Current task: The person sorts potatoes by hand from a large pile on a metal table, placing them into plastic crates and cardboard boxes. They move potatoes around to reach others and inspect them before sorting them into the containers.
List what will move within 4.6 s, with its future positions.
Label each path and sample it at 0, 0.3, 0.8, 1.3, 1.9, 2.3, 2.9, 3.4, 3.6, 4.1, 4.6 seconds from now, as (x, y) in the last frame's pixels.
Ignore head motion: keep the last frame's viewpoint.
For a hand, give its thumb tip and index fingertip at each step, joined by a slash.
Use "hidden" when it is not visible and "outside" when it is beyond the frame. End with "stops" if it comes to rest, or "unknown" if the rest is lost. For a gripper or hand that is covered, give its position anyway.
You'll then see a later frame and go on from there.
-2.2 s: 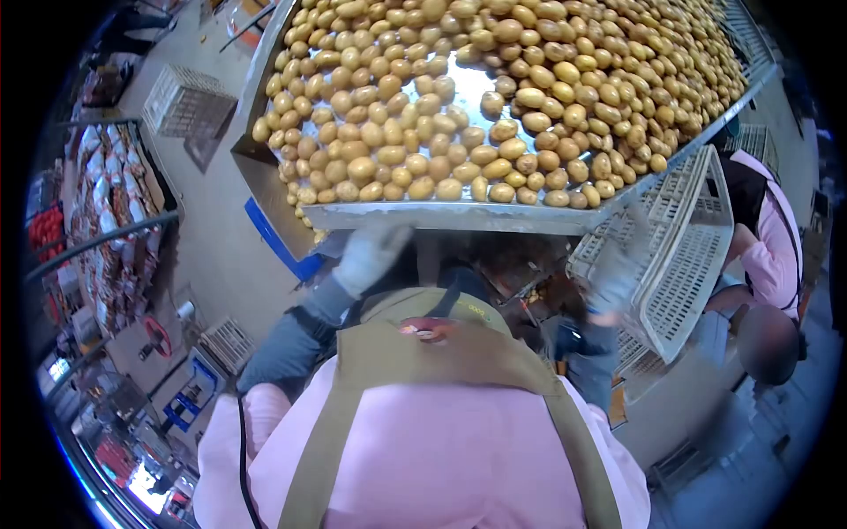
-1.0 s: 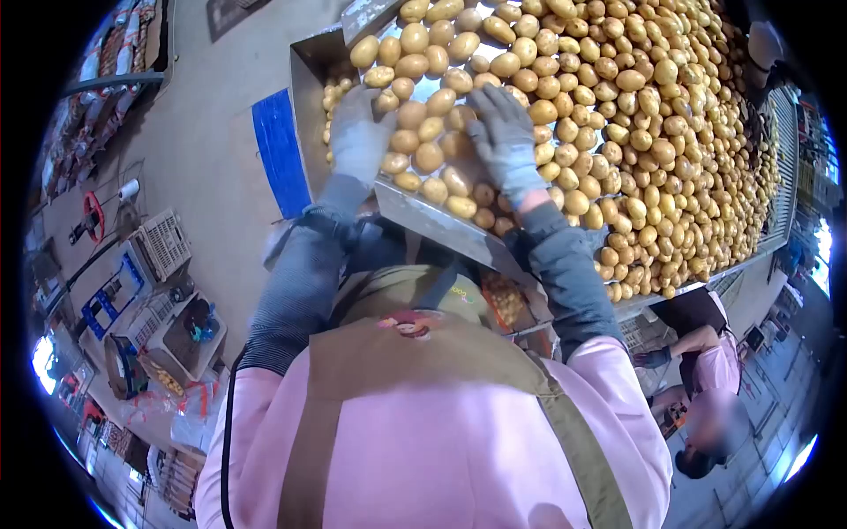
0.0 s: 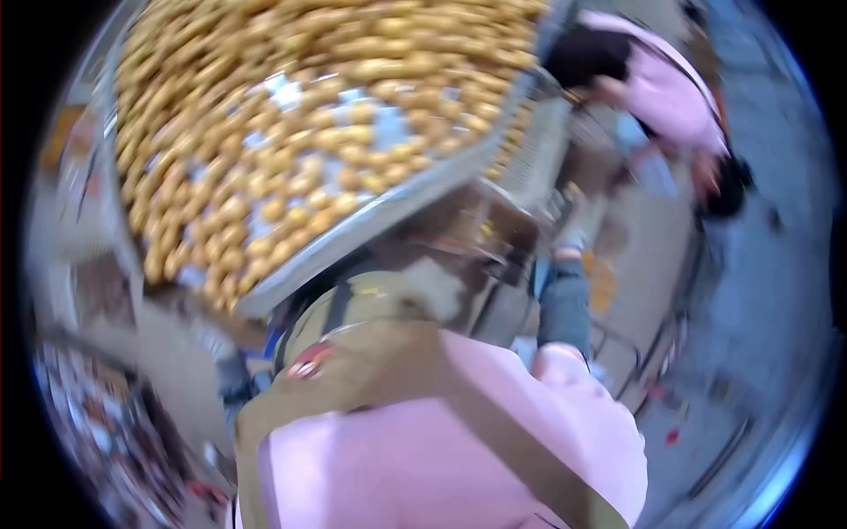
left hand: (191, 292)/(181, 284) (206, 290)/(201, 282) (198, 292)/(178, 282) (177, 284)/(170, 276) (168, 268)/(153, 264) (169, 259)/(150, 258) (172, 281)/(178, 276) (258, 234)/(244, 228) (251, 238)/(232, 233) (243, 187)/(233, 170) (217, 82)/(213, 62)
right hand: (572, 191)/(573, 187) (277, 238)/(249, 216) (181, 277)/(161, 256) (190, 201)/(175, 187) (221, 204)/(199, 181) (196, 222)/(174, 204) (181, 233)/(168, 212) (300, 185)/(284, 165) (307, 216)/(297, 200) (299, 171)/(299, 131) (291, 22)/outside

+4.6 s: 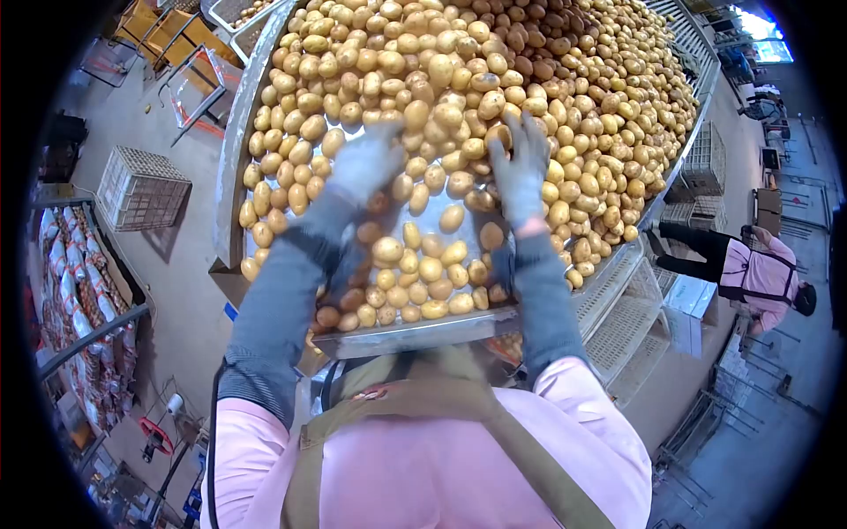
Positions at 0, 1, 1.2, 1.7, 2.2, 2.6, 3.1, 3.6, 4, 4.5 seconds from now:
large round yellow potato: (499, 138) (491, 209) (486, 242) (474, 299) (558, 325) (608, 340) (628, 317) (587, 347) (730, 370) hidden
large oblong yellow potato: hidden (480, 241) (487, 278) (485, 334) (556, 352) (601, 362) (619, 346) (578, 371) (727, 364) hidden
left hand: (397, 148)/(398, 121) (454, 151)/(459, 118) (444, 244)/(451, 218) (476, 296)/(481, 285) (500, 209)/(481, 191) (598, 234)/(608, 215) (573, 253)/(592, 246) (589, 333)/(587, 318) (573, 311)/(563, 301) (396, 326)/(382, 296)
right hand: (489, 139)/(504, 117) (473, 232)/(498, 188) (493, 246)/(478, 237) (492, 296)/(471, 304) (611, 321)/(599, 311) (620, 339)/(598, 333) (628, 333)/(630, 301) (596, 350)/(581, 340) (708, 365)/(714, 365) (593, 298)/(588, 285)

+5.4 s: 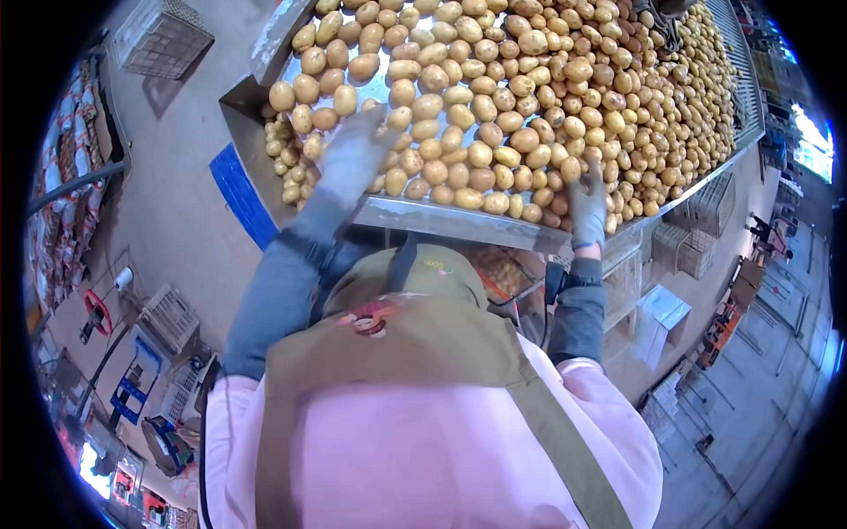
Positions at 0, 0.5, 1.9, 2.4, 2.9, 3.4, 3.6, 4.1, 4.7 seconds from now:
oval yellow potato: (570, 169) (452, 186) hidden hidden hidden hidden hidden hidden hidden
oval tan potato: hidden (455, 153) (422, 156) (500, 244) hidden hidden hidden hidden hidden
left hand: (391, 134)/(379, 109) (316, 128)/(329, 126) (425, 161)/(422, 157) (410, 209)/(409, 234) (314, 141)/(319, 133) (290, 141)/(279, 135) (287, 145)/(271, 130) (290, 99)/(271, 99) (294, 92)/(269, 77)
right hand: (566, 176)/(586, 158) (464, 147)/(447, 149) (466, 139)/(470, 124) (484, 251)/(490, 224) (429, 196)/(432, 154) (321, 81)/(320, 51) (375, 184)/(369, 143) (341, 39)/(351, 7) (396, 75)/(395, 53)

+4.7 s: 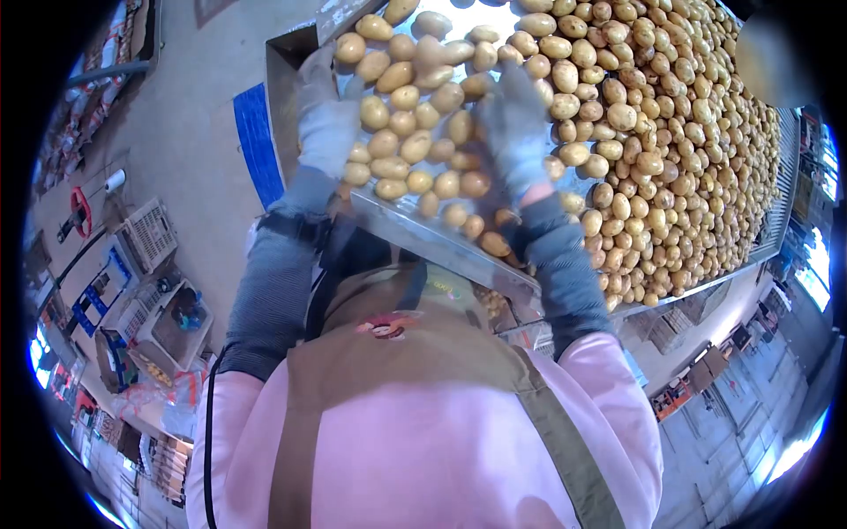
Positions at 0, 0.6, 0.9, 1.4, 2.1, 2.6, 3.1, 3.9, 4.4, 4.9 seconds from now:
elongated golden potato: (349, 49) (359, 78) (343, 117) (358, 123) hidden hidden hidden hidden hidden hidden
left hand: (358, 73)/(335, 45) (361, 72)/(363, 61) (324, 84)/(360, 85) (367, 94)/(381, 89) outside (441, 151)/(447, 108) (451, 104)/(466, 82) (513, 198)/(522, 191) (508, 162)/(526, 146) (420, 221)/(445, 200)
right hand: (480, 102)/(487, 74) (514, 204)/(537, 175) (396, 159)/(384, 131) (445, 191)/(453, 156) outside (556, 155)/(562, 139) (560, 49)/(585, 32) (572, 317)/(568, 303) (559, 263)/(591, 249) (556, 235)/(573, 219)

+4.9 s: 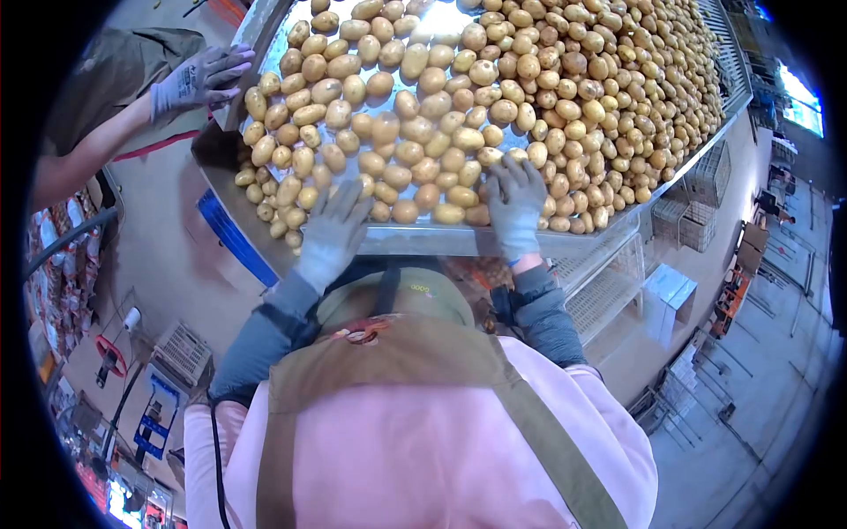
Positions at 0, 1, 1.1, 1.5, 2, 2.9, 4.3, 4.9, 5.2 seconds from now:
large blemished potato: (483, 73) (483, 73) (483, 73) (483, 73) (483, 73) (483, 73) (615, 312) hidden hidden
left hand: (361, 222)/(370, 194) (381, 181)/(388, 197) (368, 180)/(379, 198) (361, 192)/(365, 187) (333, 201)/(341, 199) (420, 150)/(417, 128) (578, 307)/(612, 283) (552, 284)/(568, 263) (474, 286)/(474, 267)
right hand: (490, 174)/(496, 151) (463, 123)/(461, 110) (458, 115)/(456, 101) (516, 98)/(533, 94) (462, 50)/(469, 40) (503, 137)/(494, 112) (611, 324)/(608, 304) (647, 339)/(654, 336) (530, 315)/(534, 304)

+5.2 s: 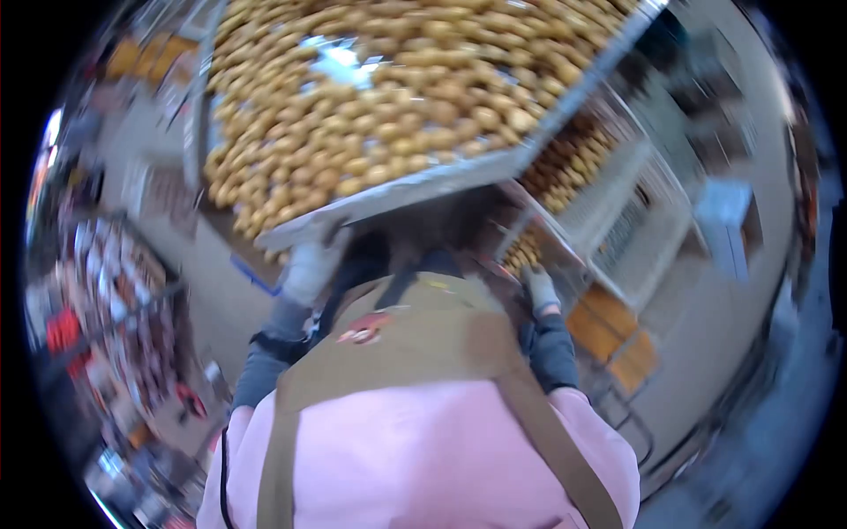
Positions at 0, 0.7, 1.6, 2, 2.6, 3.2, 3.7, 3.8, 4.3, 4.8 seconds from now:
left hand: (346, 232)/(344, 216) (242, 219)/(223, 206) (219, 212)/(220, 205) (236, 213)/(231, 207) (242, 212)/(242, 206) (252, 230)/(240, 215) (228, 222)/(232, 215) (228, 224)/(230, 217) (233, 209)/(232, 214) (258, 104)/(258, 92)
right hand: (525, 272)/(528, 260) (274, 97)/(270, 75) (241, 168)/(225, 161) (223, 200)/(213, 190) (324, 193)/(326, 191) (285, 201)/(269, 178) (251, 215)/(238, 203) (276, 215)/(262, 205) (254, 127)/(250, 105) (329, 138)/(323, 115)

